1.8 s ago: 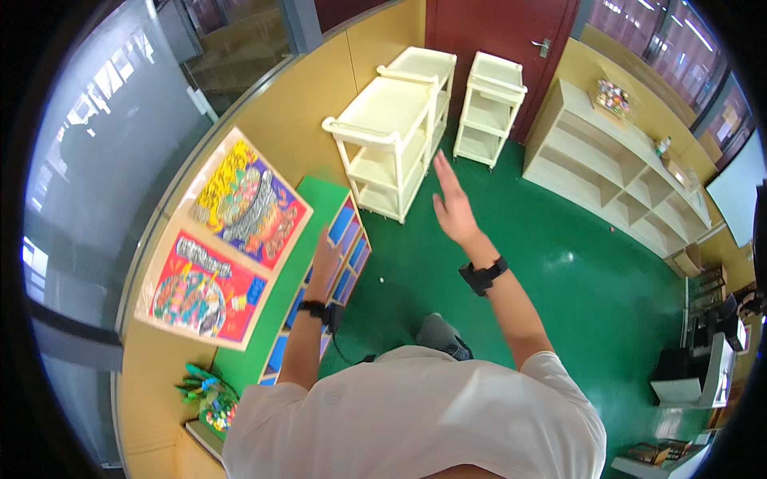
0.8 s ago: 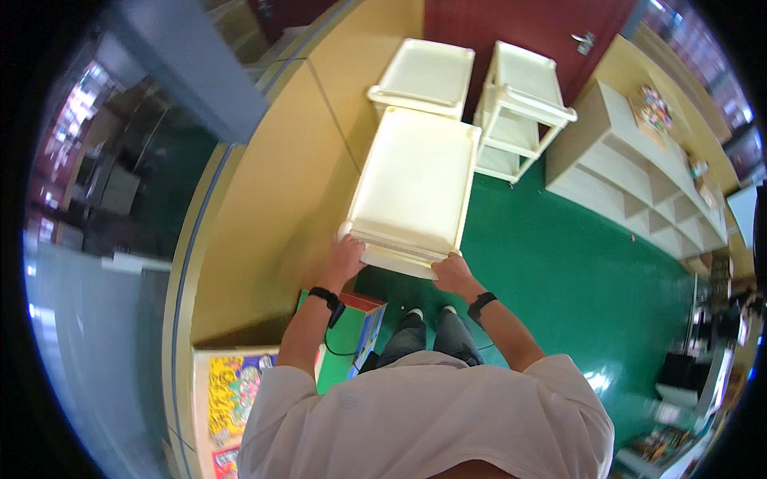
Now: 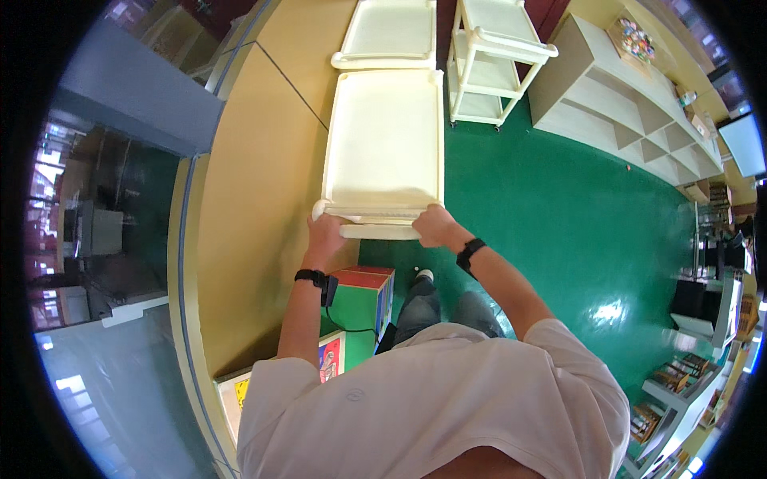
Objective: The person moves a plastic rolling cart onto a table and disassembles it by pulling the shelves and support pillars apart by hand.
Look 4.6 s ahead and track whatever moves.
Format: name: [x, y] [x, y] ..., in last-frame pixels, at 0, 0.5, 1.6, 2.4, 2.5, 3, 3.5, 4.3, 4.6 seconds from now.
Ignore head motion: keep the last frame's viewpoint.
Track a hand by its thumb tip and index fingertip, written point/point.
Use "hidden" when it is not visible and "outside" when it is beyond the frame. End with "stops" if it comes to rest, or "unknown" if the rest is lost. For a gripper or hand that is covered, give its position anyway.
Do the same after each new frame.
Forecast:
cream plastic rolling cart: [383, 153] [413, 149] [461, 155] [513, 256] [526, 273] [561, 396] outside outside outside
cream cart top shelf with handle: [383, 141] [412, 139] [462, 143] [513, 256] [528, 274] [562, 402] outside outside outside
left hand: [348, 231]/[349, 224] [380, 233]/[379, 228] [481, 236]/[477, 230] [548, 304]/[538, 301] [560, 310]/[551, 308] [597, 367]/[590, 371] [584, 439]/[579, 444] outside outside
right hand: [426, 237]/[428, 233] [468, 228]/[466, 224] [545, 207]/[542, 201] [570, 246]/[564, 240] [578, 253]/[574, 248] [603, 323]/[596, 321] [574, 434]/[565, 435] outside outside

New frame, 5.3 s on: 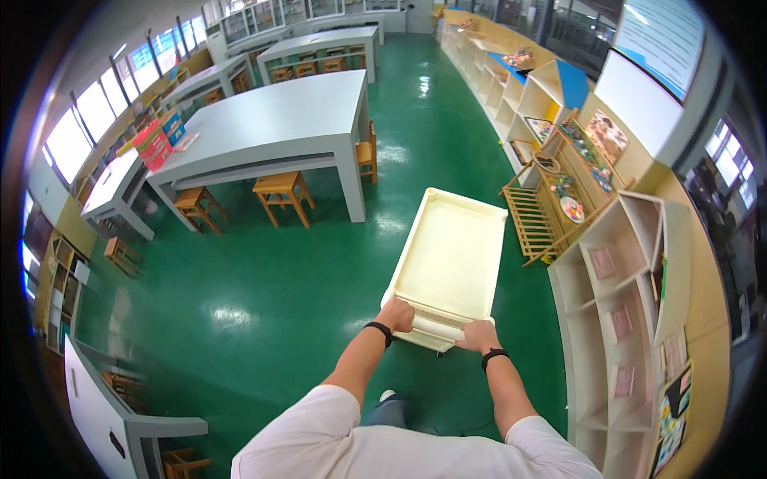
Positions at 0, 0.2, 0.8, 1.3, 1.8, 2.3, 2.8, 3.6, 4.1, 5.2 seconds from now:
cream plastic rolling cart: [447, 266] [452, 224] [432, 131] [422, 93] [408, 71] [410, 57] [408, 49] [405, 35] [399, 32] [359, 30]
cream cart top shelf with handle: [449, 255] [455, 217] [432, 126] [422, 90] [408, 69] [410, 55] [408, 47] [405, 33] [399, 31] [358, 29]
left hand: [408, 324]/[405, 318] [416, 280]/[414, 278] [421, 168]/[418, 167] [415, 115]/[413, 115] [403, 87]/[402, 88] [403, 68]/[402, 69] [405, 58]/[404, 59] [406, 42]/[405, 42] [400, 37]/[399, 38] [374, 30]/[371, 30]
right hand: [462, 343]/[471, 337] [467, 297]/[474, 292] [459, 170]/[463, 168] [444, 116]/[447, 116] [427, 87]/[429, 88] [423, 69]/[425, 70] [423, 58]/[425, 59] [420, 42]/[421, 42] [414, 37]/[414, 37] [377, 29]/[377, 30]

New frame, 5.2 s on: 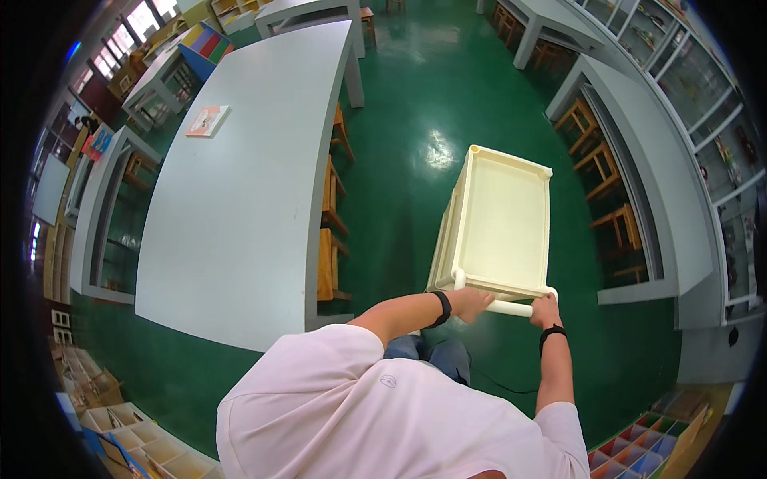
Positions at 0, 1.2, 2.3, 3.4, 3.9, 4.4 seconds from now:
cream plastic rolling cart: [496, 228] [428, 129] [430, 121] [285, 68] [243, 71] [208, 103]
cream cart top shelf with handle: [506, 222] [424, 123] [430, 121] outside [141, 28] hidden
left hand: [474, 314]/[488, 296] [406, 169]/[407, 181] [413, 170]/[408, 173] unknown
right hand: [537, 311]/[537, 309] [507, 125]/[509, 131] [483, 82]/[480, 84] unknown

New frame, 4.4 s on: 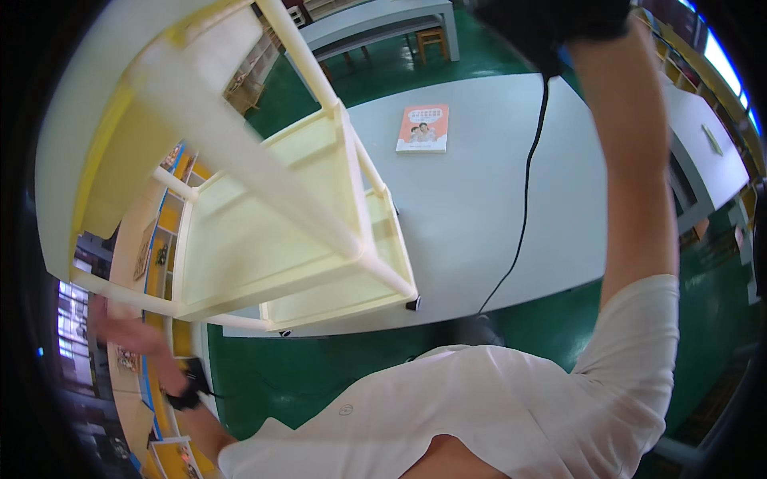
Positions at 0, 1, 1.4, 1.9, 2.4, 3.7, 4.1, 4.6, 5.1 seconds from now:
cream plastic rolling cart: [264, 222] [274, 217] [272, 221] [276, 209] [320, 150] [349, 109] [319, 124] [344, 124] [349, 117]
orange and white book: [423, 129] [444, 140] [540, 138] [559, 106] [572, 90] [562, 92] stops
cream plastic drawer bin: hidden hidden hidden hidden hidden [317, 12] [244, 28] [277, 34] [258, 67]
cream cart top shelf with handle: [108, 120] hidden hidden hidden [177, 24] outside outside outside outside
left hand: [115, 302]/[102, 294] [252, 298]/[245, 288] [233, 302]/[221, 297] [253, 275]/[241, 268] [309, 231]/[298, 227] [313, 199]/[293, 174] [219, 167]/[195, 162] [222, 20]/[235, 24] [153, 101]/[162, 106]

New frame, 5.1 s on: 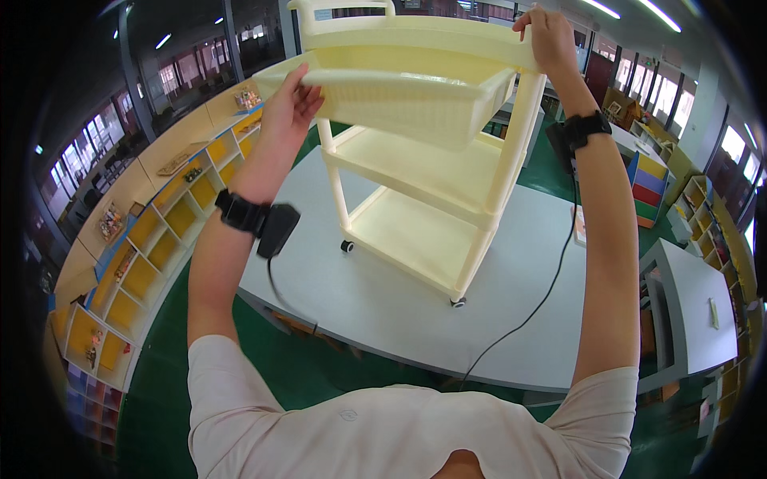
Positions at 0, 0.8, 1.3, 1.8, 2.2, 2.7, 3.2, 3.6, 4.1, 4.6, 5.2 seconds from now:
cream plastic rolling cart: [417, 165] [389, 165] [418, 174] [437, 180] [440, 171] [426, 158] [401, 144] [412, 147] [425, 146] [424, 164] [420, 137]
cream plastic drawer bin: [389, 102] [352, 89] [246, 208] [262, 263] [282, 261] [269, 233] stops
cream cart top shelf with handle: [419, 42] [372, 39] [480, 41] [563, 60] [489, 51] [465, 38] [431, 32] [438, 33] [458, 34] [465, 36] [448, 29]
left hand: [302, 65]/[303, 72] [240, 63]/[246, 72] [152, 216]/[161, 210] [230, 275]/[233, 280] [254, 284]/[250, 298] [312, 39]/[335, 47] [314, 31]/[340, 51] [318, 30]/[338, 53] [364, 51]/[351, 45] [365, 162]/[370, 166] [354, 47]/[378, 67]
right hand: [530, 10]/[518, 29] outside/[496, 2] unknown

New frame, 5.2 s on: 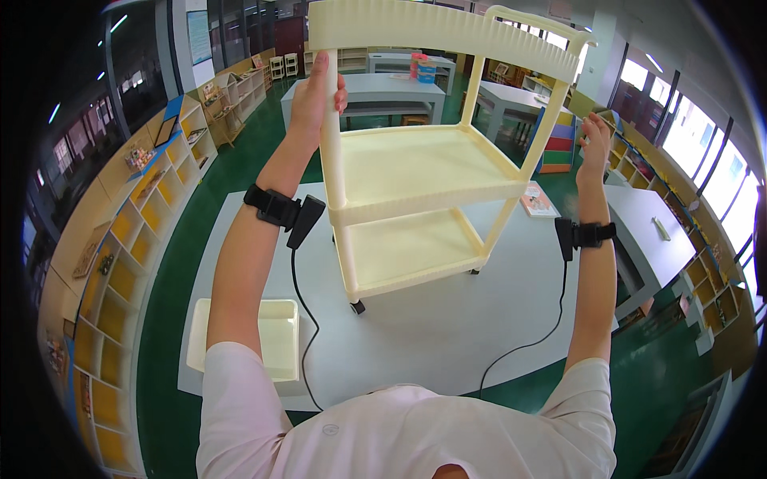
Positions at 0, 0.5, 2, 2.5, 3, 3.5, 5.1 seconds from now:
cream plastic rolling cart: [422, 168] [429, 188] [424, 199] [406, 205] [410, 206] [416, 206] [490, 222]
cream cart top shelf with handle: [449, 30] [444, 41] [443, 39] [434, 39] [498, 47] [440, 55] [542, 47]
left hand: [317, 54]/[345, 81] [235, 74]/[262, 73] [224, 59]/[250, 66] [223, 43]/[255, 66] [224, 55]/[255, 62] [225, 48]/[257, 57] [468, 23]/outside
right hand: [591, 120]/[592, 113] [610, 92]/[571, 93] [637, 118]/[603, 116] [638, 112]/[607, 107] [640, 121]/[612, 109] [638, 107]/[606, 116] [521, 186]/[537, 195]

